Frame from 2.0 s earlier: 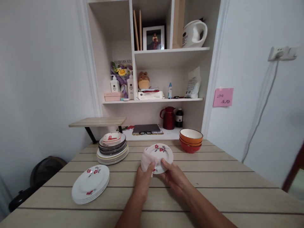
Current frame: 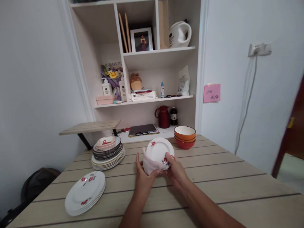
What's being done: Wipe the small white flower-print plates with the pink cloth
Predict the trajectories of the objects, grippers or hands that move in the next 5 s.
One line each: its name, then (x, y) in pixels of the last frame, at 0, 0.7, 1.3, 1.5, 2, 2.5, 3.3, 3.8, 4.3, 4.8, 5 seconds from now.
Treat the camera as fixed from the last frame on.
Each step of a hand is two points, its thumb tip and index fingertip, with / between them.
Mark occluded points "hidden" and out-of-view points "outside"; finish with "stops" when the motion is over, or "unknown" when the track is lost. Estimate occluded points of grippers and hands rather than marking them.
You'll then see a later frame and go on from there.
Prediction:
small white flower-print plate: (160, 153) (157, 156) (156, 158) (157, 158) (158, 159) (151, 161) (156, 169) (155, 170) (152, 165) (151, 164) (150, 163)
pink cloth: (151, 164) (139, 163) (143, 164) (143, 163) (148, 168) (141, 164) (146, 164) (143, 161) (141, 159) stops
left hand: (157, 169)/(138, 154) (145, 161)/(146, 157) (137, 159)/(148, 155) (141, 159)/(145, 156) (148, 161)/(146, 153) (147, 161)/(145, 157) (152, 163)/(149, 157) (149, 161)/(145, 156) (145, 160)/(145, 156) (144, 159)/(146, 155) (144, 160)/(144, 157)
right hand: (165, 152)/(165, 154) (163, 153)/(162, 153) (162, 155)/(161, 156) (163, 154)/(162, 155) (164, 154)/(162, 153) (159, 158)/(158, 150) (159, 160)/(162, 163) (158, 160)/(159, 160) (157, 159)/(158, 155) (157, 160)/(157, 154) (156, 161)/(155, 154)

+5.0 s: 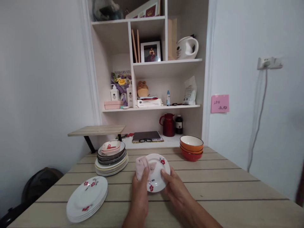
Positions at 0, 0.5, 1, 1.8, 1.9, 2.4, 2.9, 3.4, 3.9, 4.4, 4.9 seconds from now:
small white flower-print plate: (155, 172) (161, 175) (160, 179) (160, 179) (160, 177) (160, 174) (160, 169) (165, 171) (161, 172) (163, 165) (164, 174)
pink cloth: (143, 167) (152, 171) (149, 167) (150, 171) (150, 170) (147, 168) (146, 169) (156, 174) (148, 168) (149, 171) (156, 176)
left hand: (149, 168)/(149, 165) (158, 173)/(155, 168) (152, 171)/(140, 158) (155, 171)/(152, 168) (154, 170)/(151, 167) (152, 167)/(150, 165) (153, 169)/(151, 166) (154, 176)/(156, 169) (155, 169)/(152, 164) (156, 171)/(155, 168) (154, 178)/(157, 174)
right hand: (161, 170)/(161, 163) (165, 171)/(164, 169) (164, 170)/(161, 170) (164, 170)/(165, 174) (164, 168)/(164, 171) (165, 165)/(163, 161) (166, 165)/(164, 162) (169, 169)/(165, 171) (167, 165)/(165, 164) (170, 161)/(167, 157) (166, 173)/(160, 174)

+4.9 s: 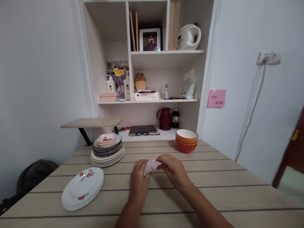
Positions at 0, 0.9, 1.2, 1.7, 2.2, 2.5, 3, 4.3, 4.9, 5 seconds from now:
small white flower-print plate: (159, 165) (156, 161) (156, 163) (159, 170) (157, 171) (158, 163) (156, 158) (157, 160) stops
pink cloth: (152, 167) (145, 160) (148, 163) (153, 164) (150, 162) (146, 159) (143, 159) stops
left hand: (149, 169)/(153, 165) (150, 162)/(149, 161) (150, 165)/(150, 162) (154, 167)/(154, 165) (153, 164)/(152, 162) (151, 161)/(151, 159) (151, 161)/(149, 156) (148, 161)/(148, 156) stops
right hand: (161, 164)/(156, 164) (161, 158)/(162, 152) (162, 161)/(159, 153) (162, 162)/(160, 157) (159, 162)/(162, 161) (166, 155)/(168, 156) (164, 156)/(163, 155) (161, 161)/(161, 163) (159, 160)/(158, 154) (160, 159)/(158, 152)

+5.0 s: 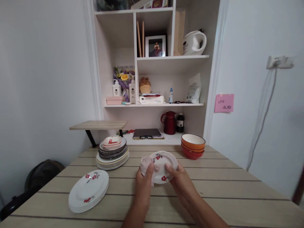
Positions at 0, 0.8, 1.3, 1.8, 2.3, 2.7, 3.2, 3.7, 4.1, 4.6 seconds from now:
small white flower-print plate: (162, 167) (165, 168) (162, 171) (164, 163) (164, 165) (164, 167) (164, 166) (164, 164) (162, 174) (164, 167)
pink cloth: (148, 166) (158, 171) (155, 168) (150, 165) (153, 168) (156, 169) (150, 165) (155, 168) (155, 168) (150, 165)
left hand: (152, 164)/(152, 162) (154, 173)/(157, 167) (158, 169)/(156, 165) (156, 166)/(156, 163) (155, 168)/(154, 163) (154, 172)/(155, 166) (157, 166)/(155, 164) (155, 170)/(155, 165) (157, 170)/(155, 166) (158, 166)/(156, 163)
right hand: (166, 164)/(164, 157) (172, 166)/(165, 161) (167, 164)/(167, 164) (170, 162)/(172, 159) (169, 164)/(170, 155) (167, 166)/(163, 165) (171, 160)/(171, 157) (171, 163)/(171, 155) (166, 166)/(165, 166) (171, 160)/(170, 157)

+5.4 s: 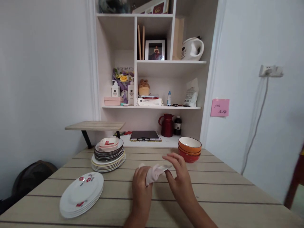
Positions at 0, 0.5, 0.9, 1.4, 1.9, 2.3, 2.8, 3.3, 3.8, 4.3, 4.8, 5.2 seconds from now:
small white flower-print plate: (161, 170) (158, 170) (159, 169) (161, 168) (161, 168) (161, 170) (153, 175) (152, 175) (155, 173) (157, 172) (157, 169) (155, 168)
pink cloth: (154, 173) (150, 170) (145, 167) (147, 167) (147, 172) (147, 173) (140, 172) (138, 172) (142, 171) stops
left hand: (149, 175)/(152, 169) (150, 171)/(148, 167) (154, 169)/(152, 167) (153, 172)/(144, 160) (149, 167)/(146, 163) (151, 168)/(150, 164) (143, 166)/(142, 165) (141, 165)/(137, 164) (144, 165)/(139, 162) (148, 166)/(144, 163) (148, 166)/(148, 165) (148, 167)/(145, 164)
right hand: (168, 169)/(163, 158) (162, 170)/(162, 173) (165, 163)/(162, 162) (166, 163)/(165, 165) (167, 163)/(163, 161) (165, 163)/(162, 163) (157, 172)/(156, 167) (158, 171)/(156, 163) (162, 171)/(159, 163) (164, 165)/(161, 160) (164, 165)/(161, 160) (160, 167)/(158, 162)

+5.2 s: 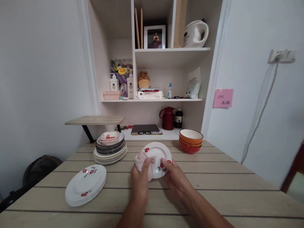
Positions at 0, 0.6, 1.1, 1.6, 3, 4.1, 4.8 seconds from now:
small white flower-print plate: (156, 160) (160, 161) (161, 161) (159, 161) (162, 163) (162, 158) (159, 166)
pink cloth: (144, 163) (154, 166) (154, 164) (147, 162) (155, 167) (151, 165) (148, 161)
left hand: (149, 159)/(146, 157) (152, 167)/(156, 161) (156, 165)/(153, 159) (152, 159)/(148, 157) (156, 167)/(158, 162) (154, 165)/(154, 159) (153, 160)/(150, 157)
right hand: (161, 158)/(159, 154) (166, 160)/(161, 157) (164, 161)/(161, 164) (168, 155)/(168, 155) (166, 165)/(161, 165) (167, 159)/(168, 148) (163, 158)/(163, 162)

